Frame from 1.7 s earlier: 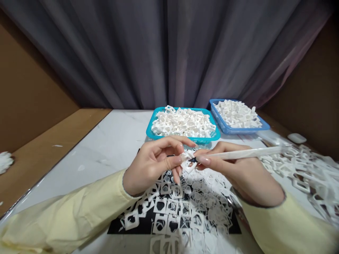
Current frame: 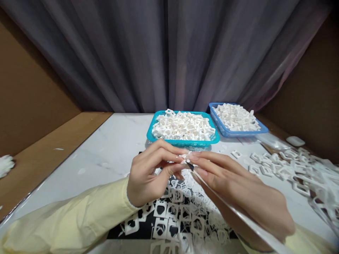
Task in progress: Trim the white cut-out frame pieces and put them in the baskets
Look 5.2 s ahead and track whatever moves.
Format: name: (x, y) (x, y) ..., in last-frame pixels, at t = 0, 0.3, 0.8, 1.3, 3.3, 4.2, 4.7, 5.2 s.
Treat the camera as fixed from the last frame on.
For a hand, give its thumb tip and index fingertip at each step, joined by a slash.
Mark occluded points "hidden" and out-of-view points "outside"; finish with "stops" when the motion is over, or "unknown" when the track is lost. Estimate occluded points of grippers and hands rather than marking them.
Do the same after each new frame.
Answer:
white-handled craft knife: (233, 210) (205, 201) (263, 188) (285, 183) (296, 165) (242, 196) (235, 204) (225, 207)
small white cut-out frame piece: (184, 157) (184, 157) (214, 130) hidden hidden hidden hidden hidden
small white cut-out frame piece: hidden hidden hidden hidden (159, 162) (181, 170) (175, 171) (174, 172)
left hand: (181, 165)/(187, 164) (182, 165)/(188, 164) (185, 173)/(192, 177) (182, 173)/(189, 173) (158, 159)/(164, 156) (183, 161)/(181, 165) (179, 162)/(170, 170) (180, 167)/(170, 172)
right hand: (203, 177)/(187, 166) (203, 176)/(188, 165) (222, 151)/(210, 144) (228, 167)/(226, 170) (240, 158)/(241, 159) (198, 175)/(196, 185) (196, 183)/(194, 190) (195, 183)/(190, 190)

